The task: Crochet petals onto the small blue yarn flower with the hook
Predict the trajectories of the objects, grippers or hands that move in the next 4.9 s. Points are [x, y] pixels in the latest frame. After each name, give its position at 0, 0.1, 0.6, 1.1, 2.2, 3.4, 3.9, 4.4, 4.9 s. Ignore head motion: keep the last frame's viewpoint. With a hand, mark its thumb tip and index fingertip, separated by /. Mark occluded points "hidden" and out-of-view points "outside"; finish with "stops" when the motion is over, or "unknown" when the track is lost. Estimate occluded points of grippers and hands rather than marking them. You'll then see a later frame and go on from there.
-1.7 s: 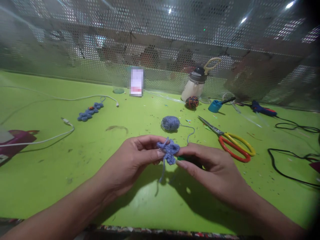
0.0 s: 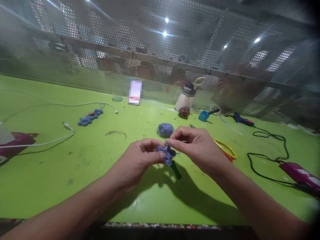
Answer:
small blue crocheted flower: [167, 154] [167, 153] [165, 150] [163, 148] [163, 147] [164, 143] [163, 143] [166, 142] [166, 144]
green-handled crochet hook: [175, 170] [175, 170] [174, 169] [171, 161] [171, 162] [173, 166] [172, 161] [171, 167] [168, 171]
left hand: [171, 154]/[168, 149] [171, 154]/[167, 149] [166, 150]/[164, 145] [165, 148]/[163, 142] [164, 149]/[161, 142] [165, 148]/[153, 129] [164, 151]/[160, 147] [166, 148]/[162, 144] [166, 147]/[164, 146]
right hand: [166, 141]/[170, 146] [170, 144]/[174, 150] [172, 158]/[173, 165] [171, 160]/[174, 169] [167, 162]/[167, 165] [168, 154]/[167, 161] [166, 159]/[168, 159] [162, 159]/[167, 158] [167, 160]/[169, 153]

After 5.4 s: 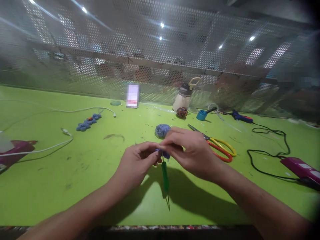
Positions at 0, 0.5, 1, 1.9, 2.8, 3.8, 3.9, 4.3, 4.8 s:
small blue crocheted flower: [165, 153] [165, 150] [161, 143] [161, 146] [160, 149] [162, 153] [162, 153] [163, 150] [160, 160]
green-handled crochet hook: [165, 177] [165, 174] [161, 169] [171, 164] [178, 167] [184, 171] [184, 171] [179, 166] [186, 172]
left hand: [164, 153]/[167, 152] [165, 151]/[166, 149] [160, 146]/[160, 143] [157, 149]/[156, 144] [158, 150]/[156, 150] [161, 154]/[159, 153] [161, 154]/[159, 152] [163, 156]/[161, 150] [161, 159]/[161, 149]
right hand: [160, 145]/[161, 153] [167, 141]/[169, 148] [160, 147]/[164, 154] [162, 158]/[164, 160] [168, 162]/[166, 161] [170, 166]/[169, 169] [171, 165]/[170, 169] [167, 167]/[172, 171] [172, 168]/[172, 174]

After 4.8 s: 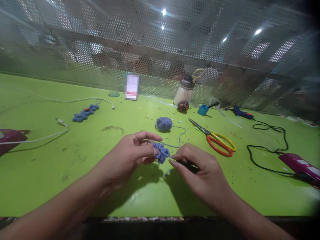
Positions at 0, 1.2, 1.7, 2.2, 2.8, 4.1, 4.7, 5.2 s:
small blue crocheted flower: [161, 153] [164, 153] [164, 150] [164, 150] [163, 148] [166, 147] [166, 151] [163, 154]
green-handled crochet hook: [188, 166] [190, 156] [186, 154] [185, 153] [185, 153] [189, 151] [183, 149] [179, 152]
left hand: [163, 152]/[162, 142] [164, 153]/[163, 148] [167, 151]/[166, 143] [167, 151]/[165, 142] [166, 151]/[166, 140] [165, 150]/[165, 141] [164, 150]/[163, 146] [161, 148]/[164, 155]
right hand: [174, 161]/[173, 167] [180, 155]/[177, 157] [168, 153]/[169, 157] [172, 138]/[173, 149] [169, 151]/[173, 158] [175, 141]/[178, 149] [167, 148]/[173, 154] [165, 151]/[169, 155]

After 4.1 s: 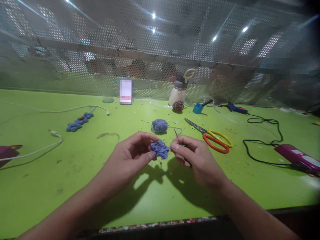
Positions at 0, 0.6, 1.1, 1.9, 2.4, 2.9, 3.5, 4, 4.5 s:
small blue crocheted flower: [161, 149] [161, 154] [158, 157] [157, 159] [156, 158] [159, 154] stops
green-handled crochet hook: [183, 151] [178, 150] [174, 153] [173, 156] [169, 158] [173, 154] [178, 161] stops
left hand: [160, 153]/[159, 144] [159, 153]/[158, 148] [155, 151]/[159, 158] [159, 152]/[159, 160] [155, 159]/[153, 158] [163, 160]/[160, 154] [161, 152]/[159, 152] [163, 155]/[160, 152] [163, 156]/[161, 156]
right hand: [169, 142]/[173, 151] [161, 151]/[168, 156] [159, 153]/[165, 158] [158, 156]/[163, 160] [156, 160]/[162, 163] [160, 152]/[164, 158] [163, 157]/[165, 163] [161, 160]/[163, 161] [164, 158]/[165, 162]

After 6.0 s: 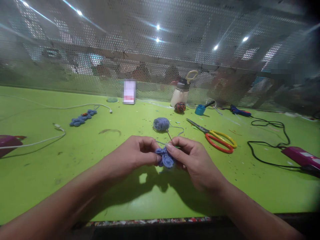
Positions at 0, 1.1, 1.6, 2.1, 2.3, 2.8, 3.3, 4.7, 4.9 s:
green-handled crochet hook: [177, 149] [178, 148] [180, 150] [178, 150] [178, 150] [178, 150] [173, 149] [175, 149] [180, 157]
left hand: [163, 161]/[161, 159] [162, 153]/[158, 151] [159, 151]/[157, 149] [160, 152]/[158, 151] [160, 153]/[158, 152] [163, 150]/[160, 154] [161, 150]/[158, 153] stops

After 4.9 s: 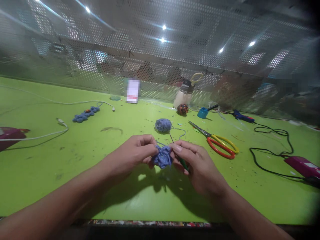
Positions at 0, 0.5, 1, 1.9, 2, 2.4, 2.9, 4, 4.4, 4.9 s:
small blue crocheted flower: [163, 156] [165, 158] [162, 157] [164, 156] [164, 155] [163, 151] [162, 150] [167, 155] [168, 156] [171, 158]
green-handled crochet hook: [182, 161] [180, 151] [180, 152] [182, 152] [183, 152] [183, 156] [182, 155] [186, 152] stops
left hand: [161, 152]/[158, 155] [161, 149]/[162, 156] [162, 151]/[157, 153] [165, 154]/[159, 152] [164, 153]/[159, 152] [164, 149]/[158, 151] [161, 147]/[157, 149] [166, 152]/[161, 152] [169, 152]/[168, 141] [172, 156]/[165, 155]
right hand: [169, 148]/[170, 157] [165, 153]/[169, 155] [165, 155]/[171, 156] [166, 153]/[171, 154] [167, 152]/[171, 154] [167, 156]/[170, 160] [171, 153]/[175, 163] [173, 150]/[172, 158] [172, 149]/[173, 158] [173, 149]/[175, 159]

